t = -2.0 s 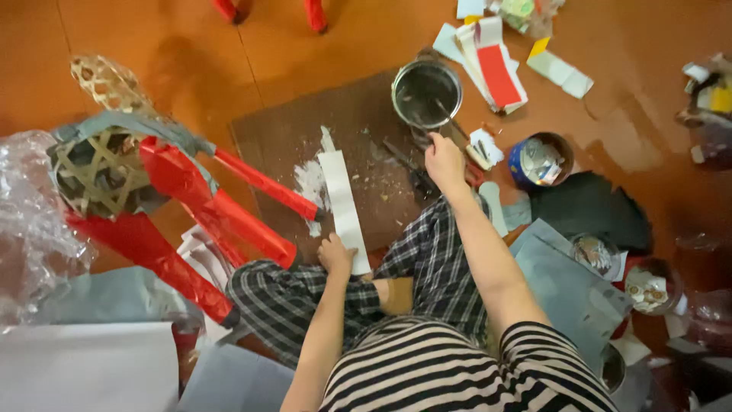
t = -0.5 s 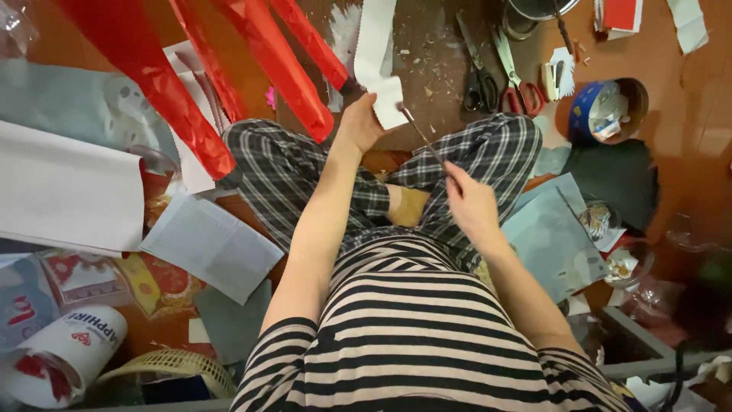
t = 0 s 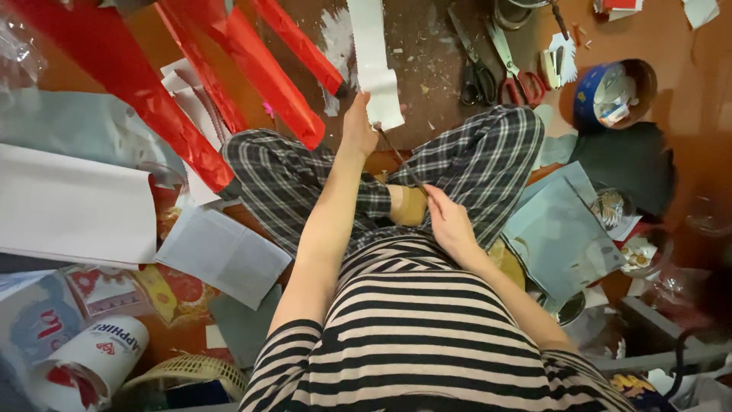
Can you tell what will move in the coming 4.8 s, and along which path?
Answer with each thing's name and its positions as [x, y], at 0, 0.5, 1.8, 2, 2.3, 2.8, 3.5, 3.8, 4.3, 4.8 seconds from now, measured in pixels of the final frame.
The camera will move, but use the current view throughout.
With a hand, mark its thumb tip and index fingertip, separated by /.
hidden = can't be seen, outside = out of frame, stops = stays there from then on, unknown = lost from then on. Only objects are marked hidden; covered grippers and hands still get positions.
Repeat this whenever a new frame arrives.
woven bamboo horse frame with red legs: [172, 34] [172, 34] [172, 34] [172, 34] [172, 34] [142, 26] [252, 28] [260, 24] outside outside
long red paper strip with white back: [373, 57] [371, 77] [383, 110] [397, 110] [418, 96] [468, 61] [413, 61] [394, 59] [376, 58] [311, 39]
thin glue stick applicator: [403, 161] [440, 156] [487, 7] outside outside stops
left hand: [372, 76]/[367, 88] [372, 121]/[376, 120] [403, 155]/[405, 139] [416, 136]/[410, 109] [419, 109]/[418, 85] [294, 116]/[327, 82] [383, 170]/[359, 127] [324, 93]/[375, 105] [273, 45]/[307, 47] [281, 37]/[334, 83]
right hand: [432, 201]/[421, 186] [452, 176]/[444, 166] [483, 17]/[483, 14] outside [480, 76]/[446, 86] [507, 52]/[504, 36] [424, 50]/[434, 59] [397, 54]/[403, 47] [420, 50]/[427, 40] [306, 34]/[309, 32]

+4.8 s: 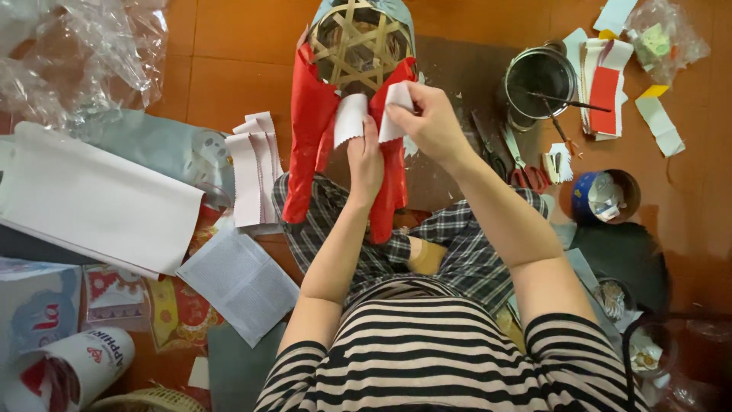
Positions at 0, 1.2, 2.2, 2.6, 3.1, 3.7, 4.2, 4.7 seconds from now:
woven bamboo horse frame with red legs: [355, 78] [351, 70] [340, 73] [340, 75] [337, 84] [333, 78] [334, 66] [340, 58]
long red paper strip with white back: [387, 114] [338, 119] [371, 99] [374, 101] [372, 106] [371, 96] [372, 89] [377, 68]
left hand: [369, 108]/[390, 147] [358, 121]/[351, 97] [398, 134]/[355, 83] [385, 135]/[340, 96] [397, 131]/[344, 88] [390, 124]/[350, 89] [396, 169]/[348, 133] [374, 192]/[344, 157]
right hand: [386, 110]/[389, 109] [405, 115]/[394, 103] [394, 83]/[390, 89] [409, 91]/[408, 102] [397, 82]/[393, 87] [383, 69]/[373, 80] [377, 66]/[413, 35] [368, 65]/[430, 14]

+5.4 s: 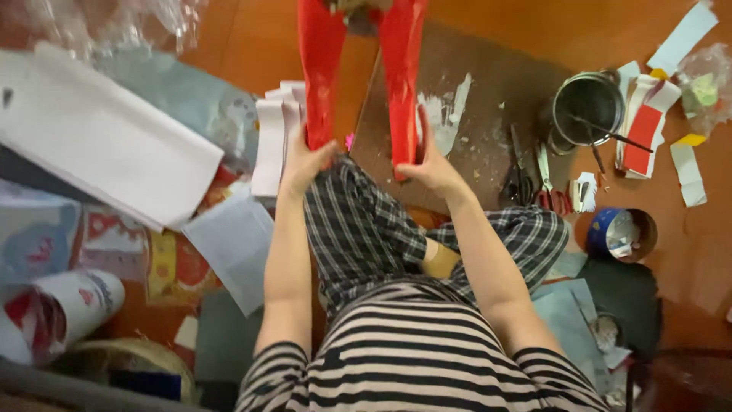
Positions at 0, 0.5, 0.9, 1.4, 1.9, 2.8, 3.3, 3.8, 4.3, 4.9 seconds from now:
woven bamboo horse frame with red legs: [360, 34] [387, 21] stops
short red paper piece: [642, 138] [642, 138] [642, 138] [642, 138] [652, 182] [643, 241] [639, 236] stops
red and white zigzag-edged paper strip: hidden hidden hidden hidden hidden [659, 163] [651, 175] outside [550, 217] [485, 207]
left hand: [338, 151]/[318, 116] [233, 179]/[217, 181] [240, 184]/[235, 176] [416, 246]/[429, 224] [420, 241]/[429, 212] [422, 240]/[431, 211] [425, 237]/[431, 209] [431, 238]/[435, 210] [514, 237]/[504, 182] [468, 171]/[494, 181]
right hand: [395, 174]/[427, 108] [458, 190]/[468, 174] [441, 203]/[442, 193] [530, 222]/[535, 217] [601, 204]/[624, 203] [603, 202]/[589, 218] [638, 141]/[659, 145] [710, 189]/[707, 188] [525, 230]/[525, 230] [526, 237]/[545, 222]

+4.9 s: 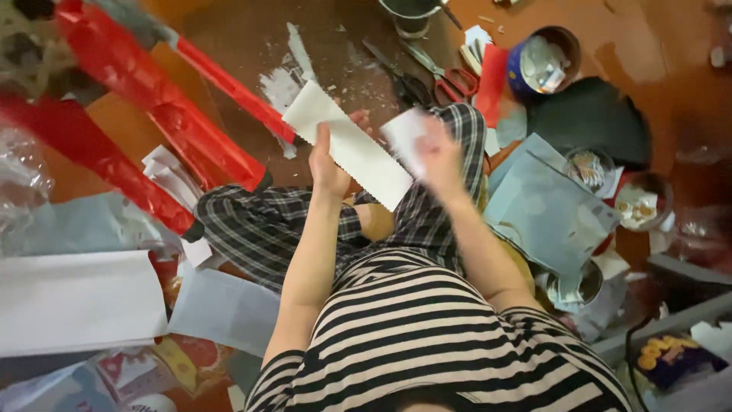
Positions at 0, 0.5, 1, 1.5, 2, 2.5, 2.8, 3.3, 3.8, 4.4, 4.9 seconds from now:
red-handled scissors: [446, 77] [446, 77] [441, 51] [421, 136] [359, 205] [391, 177] [393, 139] [387, 154] [395, 170] [392, 155] [402, 150]
red and white zigzag-edged paper strip: [348, 145] [348, 180] [321, 179] [271, 108] [275, 131] [324, 149] [325, 162] [339, 122] [308, 108] [315, 116] [305, 118]
white-backed paper strip: [406, 137] hidden hidden hidden [503, 118] stops
left hand: [319, 120]/[352, 112] [344, 148]/[344, 142] [321, 155]/[317, 136] [269, 113]/[234, 79] [268, 126]/[224, 87] [317, 152]/[299, 109] [322, 160]/[305, 121] [332, 133]/[359, 130] [316, 103]/[318, 102] [318, 123]/[321, 127] [314, 124]/[317, 128]
right hand: [419, 139]/[426, 115] [475, 76]/[477, 72] [450, 54]/[448, 38] [441, 136]/[421, 107] [411, 174]/[368, 163] [432, 101]/[366, 149] [404, 120]/[385, 125] [376, 139]/[374, 113] [415, 175]/[386, 157] [415, 167]/[390, 165] [425, 166]/[396, 162]

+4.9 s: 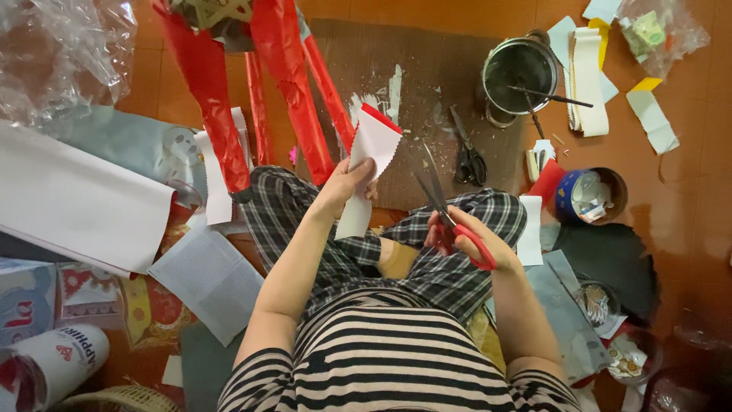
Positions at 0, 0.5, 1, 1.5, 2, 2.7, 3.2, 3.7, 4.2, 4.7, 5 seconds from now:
thin glue stick applicator: [534, 116] [534, 116] [534, 116] [534, 116] [497, 128] [496, 123] [431, 168] [395, 169] [404, 202] [406, 123] [429, 136]
red-handled scissors: [448, 220] [442, 201] [462, 139] [494, 143] stops
red and white zigzag-edged paper strip: [371, 154] [390, 176] [370, 201] [396, 196] [411, 187] [389, 158] [395, 163] [393, 161] [395, 148] [401, 160] [399, 162]
left hand: [372, 161]/[372, 165] [381, 183]/[383, 183] [381, 188]/[382, 191] [408, 184]/[405, 184] [387, 195]/[389, 188] [380, 180]/[378, 175] [387, 193]/[391, 183] [390, 196]/[390, 192] [385, 172]/[382, 175] [393, 184]/[390, 187] [392, 185]/[390, 188]
right hand: [456, 240]/[429, 225] [454, 189]/[432, 199] [459, 140]/[470, 131] [410, 155]/[414, 154] [505, 118]/[513, 108] [503, 139]/[505, 133] [441, 182]/[437, 168] [422, 211]/[416, 194] [426, 248]/[422, 241] [414, 166]/[408, 150] [432, 172]/[424, 154]

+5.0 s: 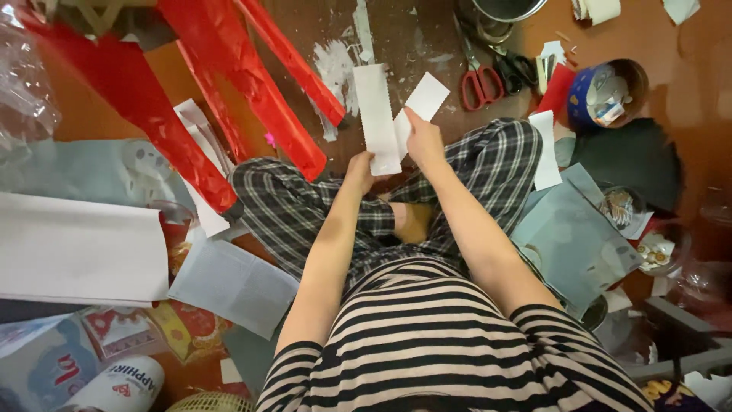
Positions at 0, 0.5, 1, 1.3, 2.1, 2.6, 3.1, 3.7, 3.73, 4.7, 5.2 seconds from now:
woven bamboo horse frame with red legs: [143, 46] [143, 46] [143, 46] [97, 19] [234, 51] [224, 48] [224, 48] [231, 37] [231, 37] [226, 29] [220, 10]
thin glue stick applicator: [400, 97] outside outside stops
red and white zigzag-edged paper strip: [376, 119] [386, 115] [412, 118] [423, 101] [411, 127] [329, 138] [239, 75] [247, 72] [247, 71] [242, 54] [241, 41]
left hand: [375, 147]/[374, 149] [386, 139]/[390, 135] [391, 122]/[406, 114] [272, 130]/[301, 96] [383, 177]/[307, 143] [282, 164]/[265, 167] [131, 112]/[160, 113] [152, 93]/[163, 91] [152, 90]/[163, 86] [106, 50]/[161, 50] [127, 57]/[175, 56]
right hand: [414, 127]/[401, 107] outside [425, 120]/[422, 112] [440, 103]/[434, 95] [423, 122]/[425, 121] [381, 130]/[382, 121] [328, 18]/[326, 32] [315, 15]/[316, 35] [313, 15]/[316, 34] [310, 20]/outside [315, 4]/outside

